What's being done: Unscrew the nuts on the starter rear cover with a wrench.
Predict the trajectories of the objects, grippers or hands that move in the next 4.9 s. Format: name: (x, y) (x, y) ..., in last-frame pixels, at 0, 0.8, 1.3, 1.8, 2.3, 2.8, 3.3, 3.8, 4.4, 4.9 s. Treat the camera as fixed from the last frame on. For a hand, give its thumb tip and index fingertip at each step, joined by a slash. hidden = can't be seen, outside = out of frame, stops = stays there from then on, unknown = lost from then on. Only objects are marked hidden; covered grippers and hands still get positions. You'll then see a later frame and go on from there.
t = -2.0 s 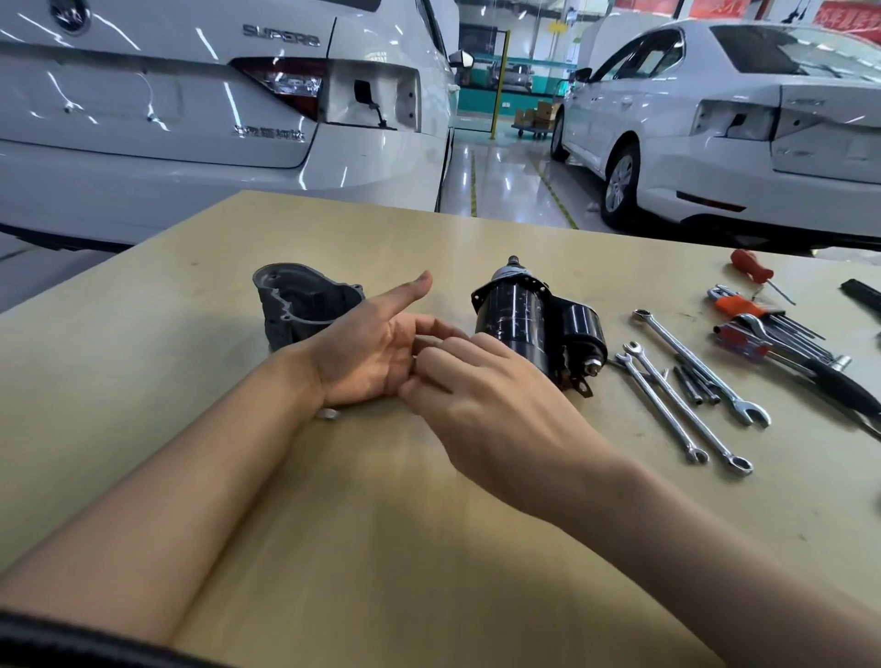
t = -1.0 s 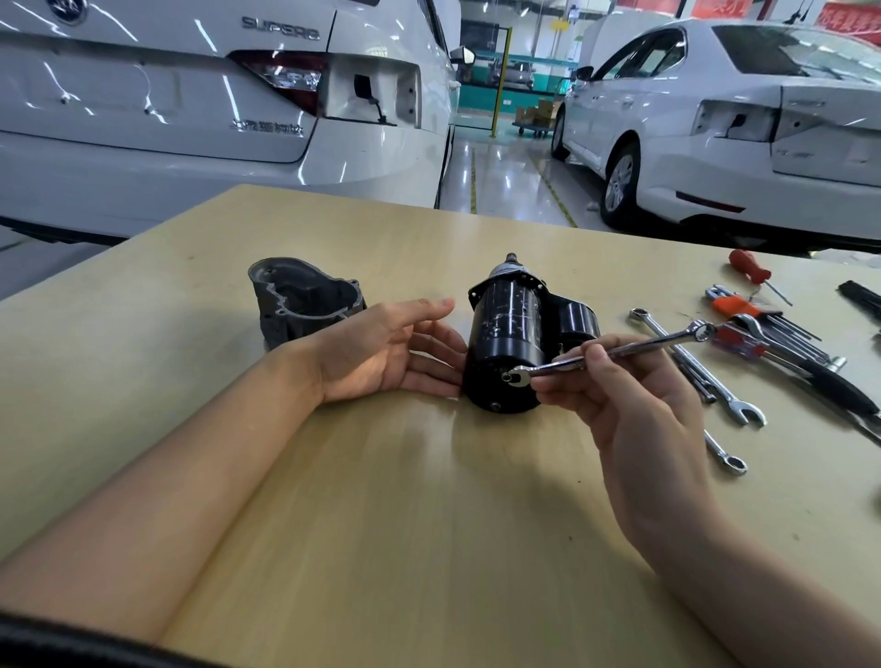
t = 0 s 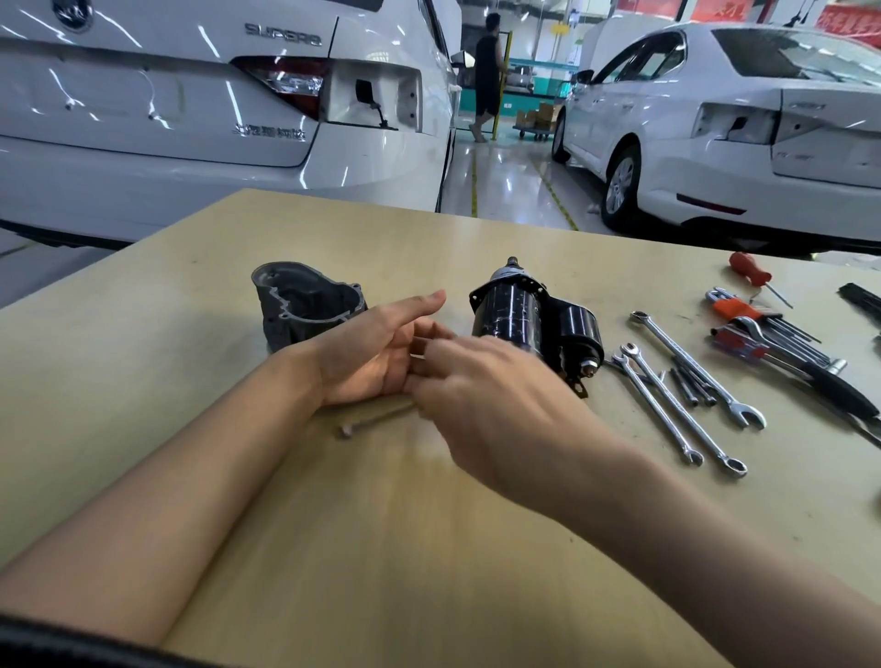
silver combination wrench: (402, 412) (614, 359) (603, 368) (606, 375) (469, 328) (488, 370) (641, 294) (620, 365) (606, 369) (415, 362)
black starter motor: (520, 325) (520, 325) (520, 325) (520, 325) (520, 325) (520, 325) (518, 340) (523, 342) (520, 341) (524, 302)
left hand: (453, 298)/(467, 348) (455, 310)/(467, 358) (458, 309)/(468, 357) (457, 311)/(469, 358) (463, 318)/(470, 354) (472, 292)/(459, 356) (517, 365)/(498, 401) (491, 338)/(458, 388) (503, 347)/(465, 386) (420, 302)/(434, 355)
right hand: (431, 398)/(419, 403) (594, 352)/(590, 352) (578, 361)/(580, 364) (581, 364)/(581, 369) (486, 349)/(483, 348) (511, 344)/(494, 345) (614, 303)/(614, 312) (594, 358)/(599, 363) (577, 361)/(583, 371) (438, 362)/(428, 364)

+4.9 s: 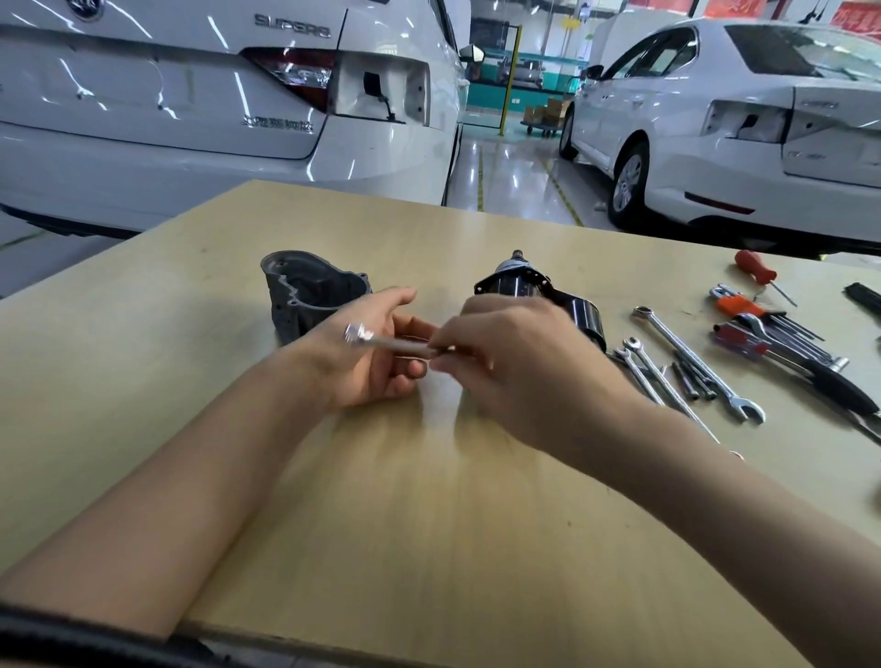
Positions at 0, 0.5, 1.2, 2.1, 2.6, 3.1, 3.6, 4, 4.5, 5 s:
silver combination wrench: (420, 348) (592, 248) (620, 311) (561, 364) (544, 387) (572, 379) (569, 378) (561, 379) (578, 362) (565, 373)
black starter motor: (527, 292) (520, 330) stops
left hand: (425, 292)/(438, 344) (499, 358)/(490, 389) (512, 351)/(517, 389) (495, 340)/(501, 382) (501, 322)/(521, 397) (472, 317)/(504, 389) (486, 322)/(511, 388) (494, 322)/(524, 399) (475, 320)/(499, 381) (495, 325)/(507, 386)
right hand: (442, 349)/(433, 351) (574, 269)/(572, 265) (601, 317)/(593, 323) (516, 389)/(516, 366) (502, 393)/(494, 363) (509, 379)/(529, 399) (506, 379)/(535, 407) (507, 380)/(500, 382) (513, 372)/(532, 390) (504, 375)/(526, 405)

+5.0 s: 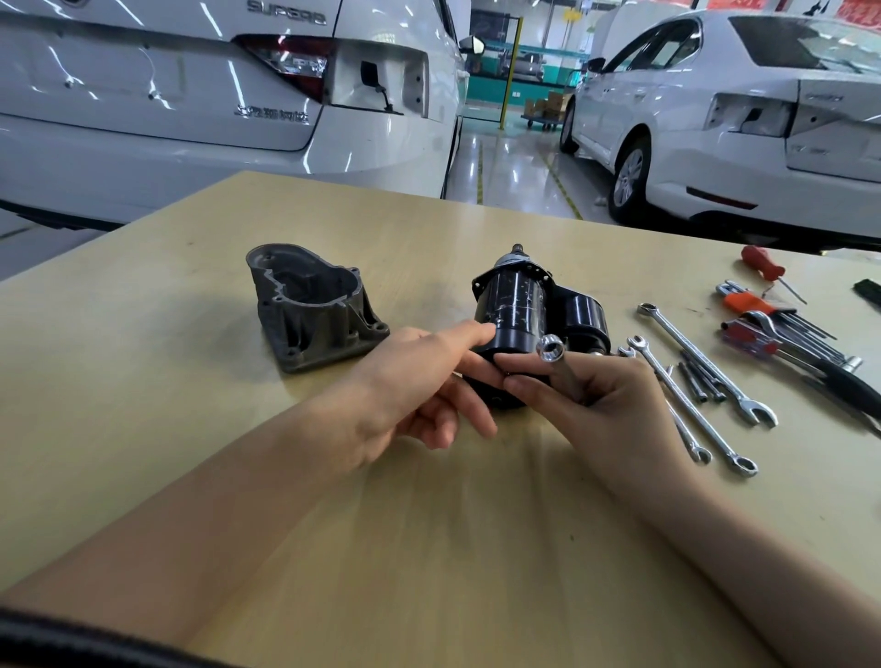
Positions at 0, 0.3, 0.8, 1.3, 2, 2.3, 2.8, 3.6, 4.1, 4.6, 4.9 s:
silver combination wrench: (569, 376) (556, 376) (559, 397) (666, 331) (666, 362) (649, 332) (601, 345) (579, 280) (475, 325) (496, 314) (685, 341)
black starter motor: (523, 324) (524, 324) (524, 324) (525, 329) (525, 329) (526, 327) (525, 328) (531, 327) (464, 285) (494, 293) (499, 323)
left hand: (493, 323)/(506, 388) (496, 305)/(513, 390) (491, 304)/(522, 401) (427, 268)/(460, 360) (422, 275)/(458, 356) (470, 316)/(485, 309) (491, 333)/(487, 303) (512, 353)/(514, 348) (455, 351)/(473, 326) (448, 270)/(467, 308) (476, 302)/(446, 341)
right hand: (502, 378)/(526, 412) (504, 379)/(508, 372) (517, 389)/(493, 356) (636, 345)/(634, 346) (617, 374)/(633, 390) (609, 320)/(604, 373) (571, 353)/(570, 402) (563, 286)/(603, 332) (456, 335)/(488, 311) (452, 312)/(508, 314) (669, 269)/(603, 353)

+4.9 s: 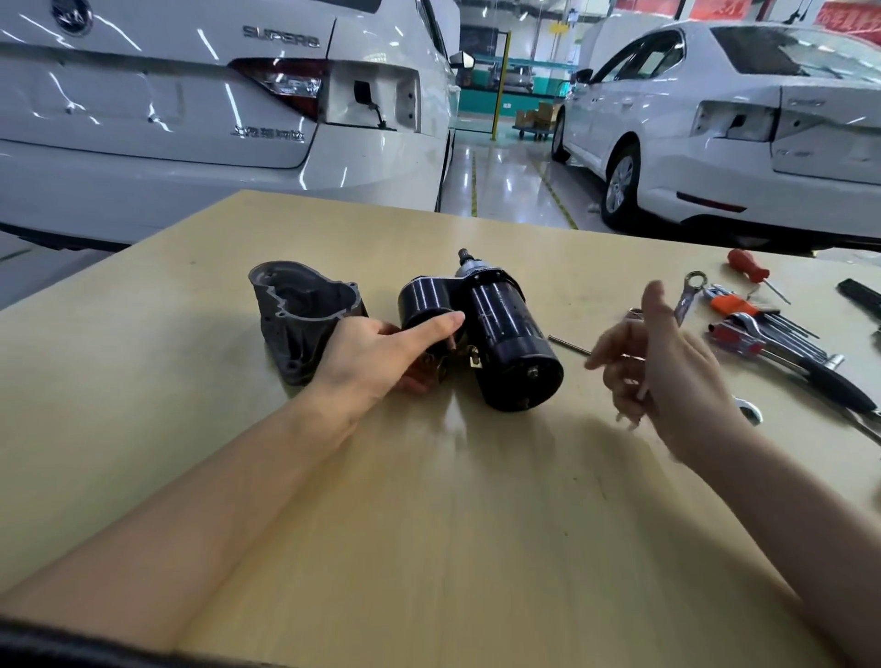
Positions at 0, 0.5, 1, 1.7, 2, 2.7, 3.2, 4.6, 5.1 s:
silver combination wrench: (666, 344) (630, 356) (637, 329) (606, 355) (597, 368) (587, 376) (534, 301) (597, 383) (593, 352)
small metal nut: (533, 372) (533, 372) (533, 372) (511, 375) (504, 375) (501, 375) hidden (503, 375) (498, 374)
left hand: (468, 313)/(441, 350) (437, 314)/(406, 369) (480, 374)/(502, 303) (513, 396)/(520, 322) (511, 391)/(512, 316) (501, 390)/(509, 321) (511, 406)/(514, 327) (503, 386)/(497, 305) (500, 398)/(494, 303)
right hand: (649, 276)/(590, 357) (599, 304)/(536, 355) (601, 325)/(585, 335) (568, 367)/(550, 353) (553, 377)/(540, 356) (547, 380)/(536, 377) (504, 334)/(506, 303) (553, 383)/(549, 382) (544, 364)/(557, 362)

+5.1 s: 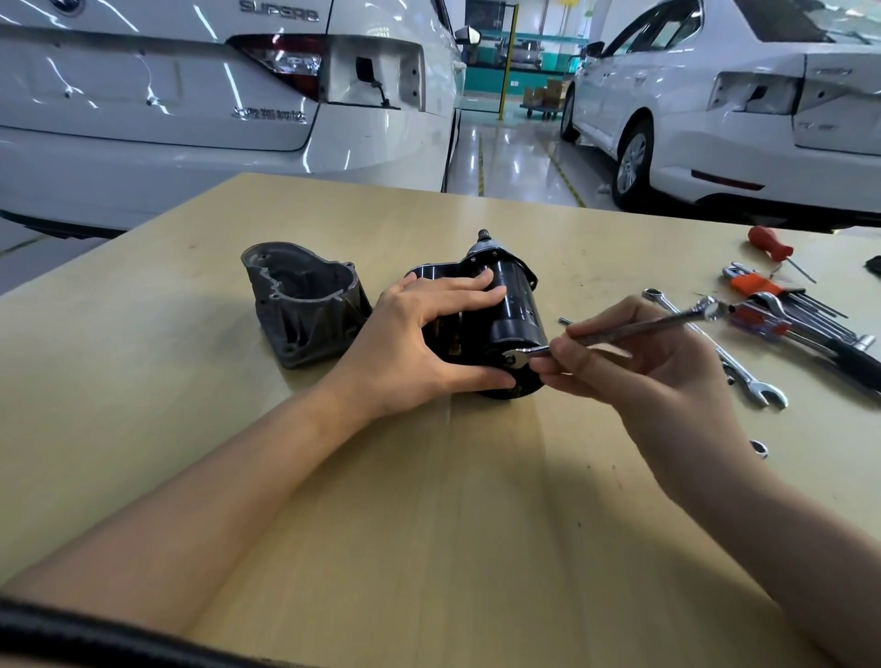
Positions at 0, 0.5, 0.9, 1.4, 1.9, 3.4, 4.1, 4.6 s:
silver combination wrench: (613, 333) (416, 346) (611, 297) (615, 360) (605, 378) (623, 331) (614, 364) (611, 350)
black starter motor: (496, 318) (481, 278) (489, 319) stops
left hand: (512, 383)/(505, 284) (495, 380)/(503, 302) (498, 394)/(498, 280) (498, 395)/(498, 280) (521, 379)/(498, 284) (509, 390)/(494, 283) (514, 375)/(495, 281) (510, 377)/(491, 277)
right hand: (559, 347)/(573, 344) (452, 343)/(420, 340) (549, 329)/(567, 312) (573, 361)/(574, 355) (561, 373)/(557, 361) (568, 349)/(575, 342) (561, 367)/(561, 362) (559, 357)/(566, 351)

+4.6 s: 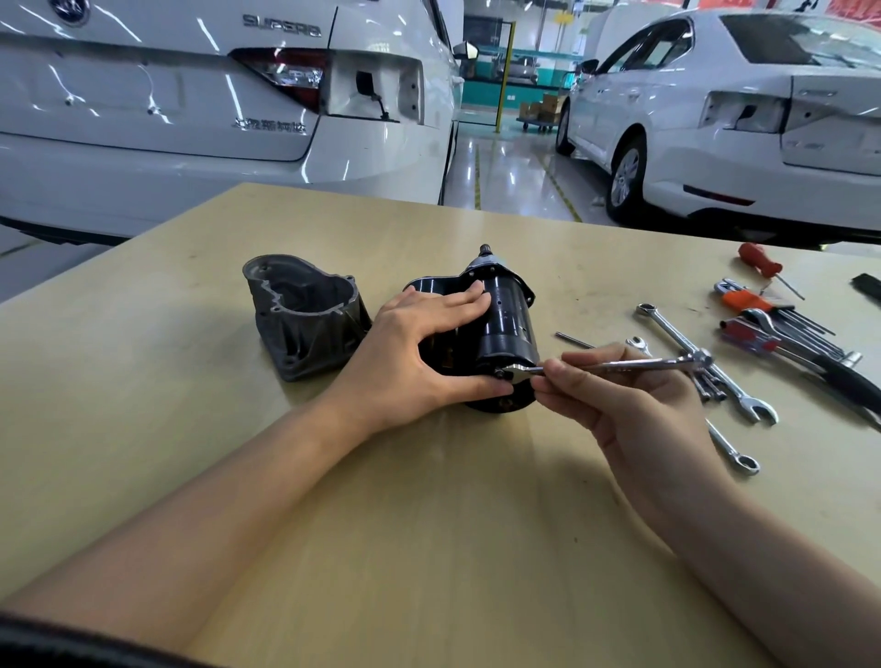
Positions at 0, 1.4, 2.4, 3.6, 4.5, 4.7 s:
silver combination wrench: (606, 366) (636, 349) (612, 358) (613, 345) (605, 376) (609, 363)
left hand: (507, 391)/(489, 292) (503, 409)/(491, 295) stops
right hand: (555, 372)/(562, 366) (575, 348)/(580, 354) (544, 356)/(556, 365) (576, 347)/(567, 355) (588, 389)/(574, 370) (579, 372)/(569, 359)

